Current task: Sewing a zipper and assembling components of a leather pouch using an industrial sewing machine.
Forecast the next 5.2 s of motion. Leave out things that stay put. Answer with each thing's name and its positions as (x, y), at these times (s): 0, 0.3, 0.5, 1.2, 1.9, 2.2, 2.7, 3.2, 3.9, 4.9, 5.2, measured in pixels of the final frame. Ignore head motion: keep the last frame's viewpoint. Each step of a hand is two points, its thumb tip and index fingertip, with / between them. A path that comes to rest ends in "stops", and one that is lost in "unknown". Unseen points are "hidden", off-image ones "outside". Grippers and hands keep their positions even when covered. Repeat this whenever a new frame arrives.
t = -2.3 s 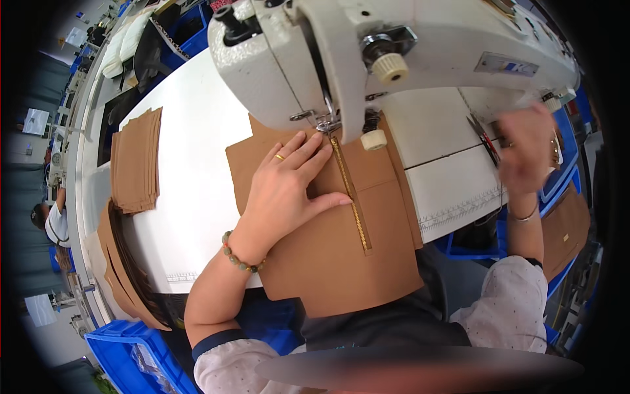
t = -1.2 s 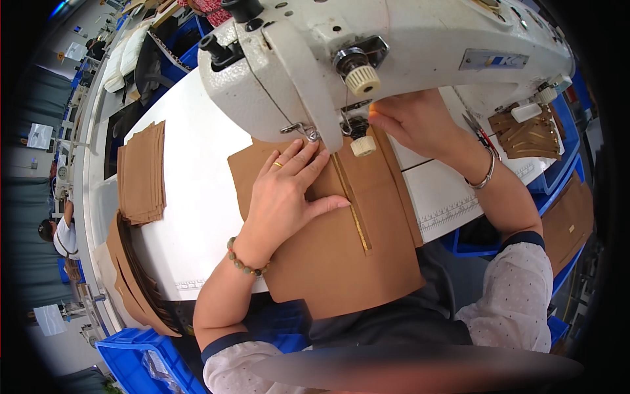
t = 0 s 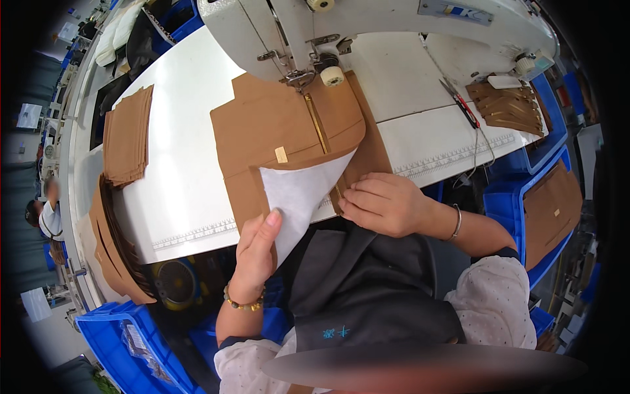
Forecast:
brown leather panel with gold zipper: (295, 148) (305, 162) (304, 161) (303, 161) (303, 160) (301, 162) (302, 158) (302, 162) (302, 159) stops
left hand: (272, 213)/(295, 210) (338, 245)/(343, 210) (326, 242)/(340, 209) (334, 243)/(340, 208) (337, 237)/(337, 210) (333, 186)/(305, 120) (333, 194)/(306, 120) (331, 194)/(300, 116) (330, 192)/(304, 115) (328, 183)/(300, 109) (328, 181)/(299, 107)
right hand: (353, 214)/(349, 203) (370, 225)/(352, 209) (379, 224)/(353, 209) (390, 223)/(361, 214) (357, 219)/(345, 201) (358, 219)/(347, 201) (328, 149)/(323, 112) (328, 150)/(326, 119) (329, 148)/(325, 117) (323, 139)/(318, 109) (323, 137)/(317, 106)

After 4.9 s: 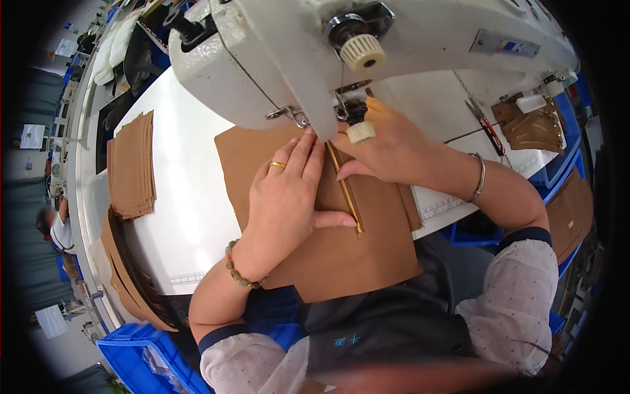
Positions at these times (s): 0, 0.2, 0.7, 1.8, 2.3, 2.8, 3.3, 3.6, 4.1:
brown leather panel with gold zipper: (320, 195) (319, 193) (320, 193) (308, 157) (302, 138) (297, 127) (297, 127) (295, 130) (297, 126)
left hand: (348, 221)/(316, 142) (348, 219)/(314, 139) (349, 217)/(318, 145) (336, 189)/(311, 135) (338, 203)/(321, 157) (330, 181)/(314, 140) (328, 208)/(328, 155) (313, 169)/(314, 152) (316, 196)/(330, 155)
right hand: (342, 172)/(336, 141) (342, 171)/(334, 137) (346, 170)/(343, 135) (352, 182)/(339, 142) (360, 201)/(340, 164) (355, 187)/(336, 151) (354, 180)/(356, 148) (359, 223)/(356, 206) (357, 190)/(347, 180)

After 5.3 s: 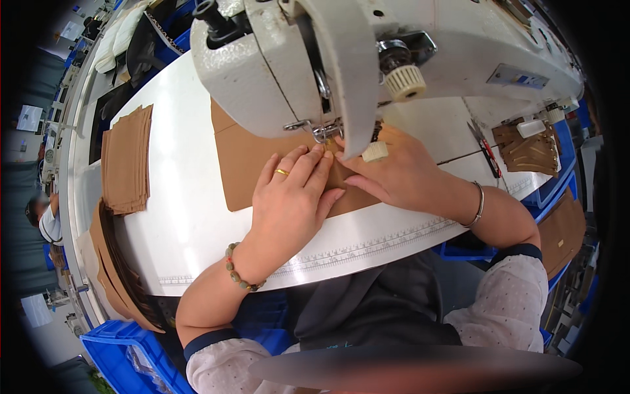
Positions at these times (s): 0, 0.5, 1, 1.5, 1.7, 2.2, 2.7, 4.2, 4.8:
brown leather panel with gold zipper: (297, 128) (299, 125) (297, 130) (295, 130) (296, 130) (297, 127) (308, 129) (387, 135) (384, 130)
left hand: (335, 191)/(325, 158) (333, 188)/(325, 156) (332, 188)/(322, 159) (329, 179)/(317, 153) (329, 178)/(317, 152) (330, 176)/(317, 151) (319, 173)/(311, 145) (326, 179)/(336, 153) (336, 160)/(350, 132)
right hand: (352, 184)/(348, 160) (354, 170)/(355, 153) (349, 181)/(348, 159) (348, 173)/(342, 147) (347, 173)/(340, 146) (347, 171)/(341, 146) (350, 166)/(355, 137) unknown

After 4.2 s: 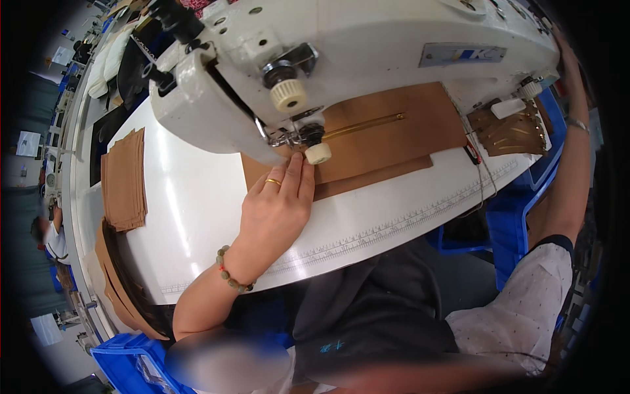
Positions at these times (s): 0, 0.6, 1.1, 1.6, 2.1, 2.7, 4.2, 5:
brown leather panel with gold zipper: (356, 136) (354, 131) (369, 140) (365, 133) (355, 133) (345, 139) (335, 136) (325, 136)
left hand: (302, 184)/(308, 159) (310, 165)/(321, 137) (315, 186)/(330, 155) (295, 191)/(310, 163) (299, 209)/(308, 184) (277, 153)/(280, 130) (307, 190)/(298, 155) (310, 181)/(301, 149)

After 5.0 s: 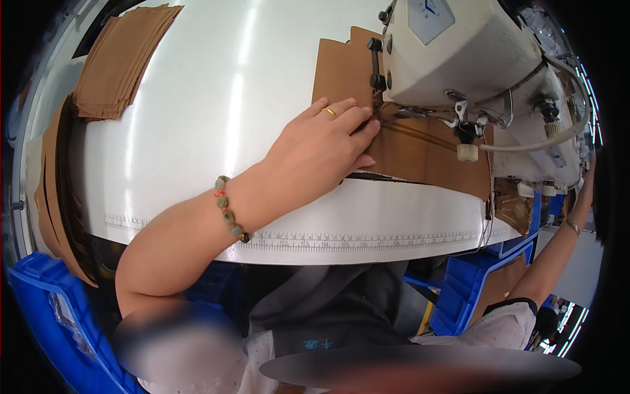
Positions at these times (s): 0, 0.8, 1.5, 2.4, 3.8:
brown leather panel with gold zipper: (408, 128) (406, 128) hidden (409, 136) (423, 129)
sewing machine handwheel: (589, 158) (585, 172) (585, 176) hidden hidden
right hand: (592, 151)/(594, 150) (580, 177)/(578, 171) (580, 183)/(575, 177) (494, 194)/(499, 179) (372, 159)/(380, 123)

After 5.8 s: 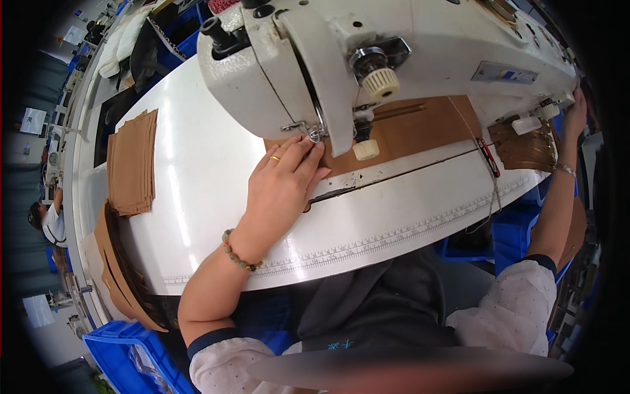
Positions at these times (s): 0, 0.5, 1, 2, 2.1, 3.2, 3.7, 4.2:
brown leather panel with gold zipper: (379, 123) (379, 123) (381, 123) (385, 126) (386, 127) (372, 205) stops
left hand: (322, 169)/(318, 148) (322, 170)/(316, 150) (320, 170)/(312, 155) (404, 155)/(392, 118) (403, 156)/(392, 119) (302, 196)/(304, 160) (318, 196)/(308, 164) (331, 203)/(313, 159)

